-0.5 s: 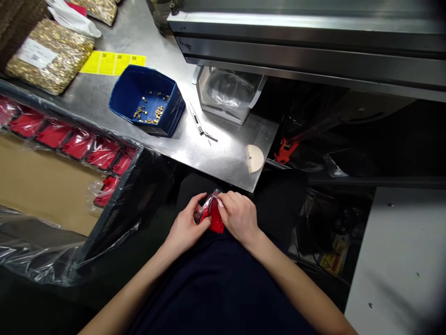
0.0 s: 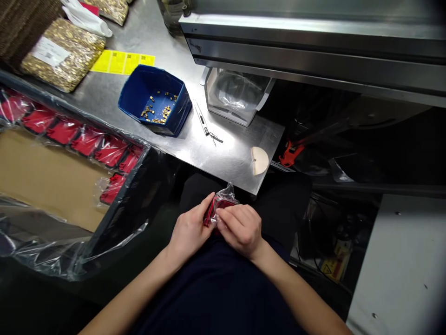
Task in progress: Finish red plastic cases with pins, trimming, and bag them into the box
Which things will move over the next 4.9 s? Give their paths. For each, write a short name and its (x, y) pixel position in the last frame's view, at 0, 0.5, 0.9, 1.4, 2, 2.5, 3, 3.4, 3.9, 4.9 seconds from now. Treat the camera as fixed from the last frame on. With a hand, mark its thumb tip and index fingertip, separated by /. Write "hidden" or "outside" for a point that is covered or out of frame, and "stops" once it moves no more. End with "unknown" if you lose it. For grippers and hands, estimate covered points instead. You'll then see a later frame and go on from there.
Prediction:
red case in clear plastic bag: (221, 207) (225, 218) (230, 221) (220, 212) (226, 204) (227, 207) (213, 217) (207, 218) (193, 229) (83, 186)
left hand: (213, 217)/(214, 194) (214, 217)/(217, 197) (219, 214)/(229, 199) (212, 208)/(215, 195) (212, 205)/(218, 199) (231, 253)/(235, 233) (214, 227)/(221, 198) (206, 233)/(213, 197) (182, 243)/(190, 227) (84, 178)/(84, 172)
right hand: (220, 220)/(212, 213) (239, 205)/(235, 201) (261, 177)/(255, 177) (233, 219)/(235, 222) (227, 211)/(231, 204) (234, 205)/(231, 218) (254, 191)/(249, 192) (216, 205)/(212, 207) (202, 209)/(202, 218) (117, 210)/(124, 211)

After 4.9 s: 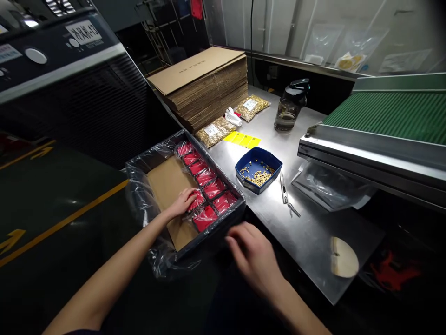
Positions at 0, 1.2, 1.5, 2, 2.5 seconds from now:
red case in clear plastic bag: (196, 200) (185, 196) (185, 196) (185, 196) (196, 199)
red case in clear plastic bag: (205, 218) (196, 223) (194, 225) (207, 220) (205, 220)
left hand: (198, 196)/(198, 191) (197, 216)/(199, 208) (195, 216)/(198, 215) (214, 209)/(209, 204) (198, 192)/(196, 190)
right hand: (232, 238)/(229, 240) (198, 207)/(204, 206) (201, 209)/(207, 203) (244, 206)/(245, 210) (277, 248)/(278, 256)

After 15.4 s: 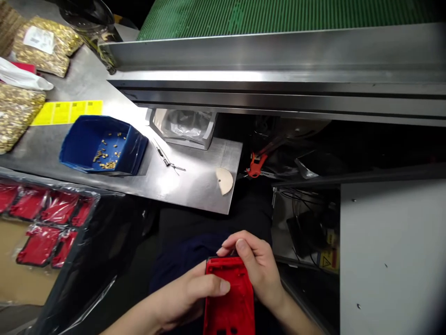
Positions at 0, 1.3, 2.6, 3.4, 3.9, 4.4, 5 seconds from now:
red plastic case with black trim: (229, 298) (209, 300) (212, 281) (213, 291) (218, 297) (204, 310) (195, 246)
metal nail clipper: (177, 168) (167, 170) (202, 253) (207, 258) (249, 213) (192, 190) (185, 182)
left hand: (232, 290)/(245, 281) (185, 323)/(222, 247) (216, 289)/(224, 238) (220, 286)/(237, 254) (224, 299)/(236, 254) outside/(228, 251) (188, 223)/(196, 219)
right hand: (237, 241)/(224, 249) (173, 177)/(177, 169) (215, 262)/(210, 263) (228, 269)/(213, 253) (257, 225)/(248, 213) (192, 196)/(195, 190) (197, 277)/(197, 270)

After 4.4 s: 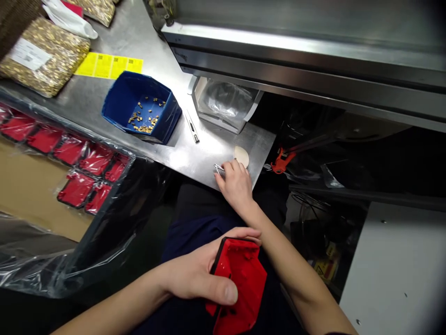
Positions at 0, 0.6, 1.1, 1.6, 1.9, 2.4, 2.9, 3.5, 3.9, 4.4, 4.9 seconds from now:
red plastic case with black trim: (238, 284) (220, 223) (229, 222) (238, 228) (236, 235) (234, 237) (232, 234) (233, 231) (234, 229) (235, 229) (228, 223)
metal nail clipper: (219, 169) (211, 160) stops
left hand: (239, 307)/(258, 236) (219, 200)/(222, 198) (226, 194)/(236, 196) (235, 222)/(245, 210) (238, 217)/(246, 220) (236, 219)/(243, 222) (232, 221)/(243, 215) (234, 204)/(240, 214) (236, 203)/(242, 213) (233, 203)/(241, 212) (231, 198)/(236, 206)
right hand: (217, 175)/(220, 170) (220, 252)/(220, 245) (225, 249)/(227, 249) (236, 238)/(229, 235) (234, 237)/(229, 240) (231, 237)/(227, 239) (228, 234)/(224, 238) (232, 227)/(228, 233) (233, 230)/(229, 231) (232, 224)/(239, 236) (223, 242)/(223, 236)

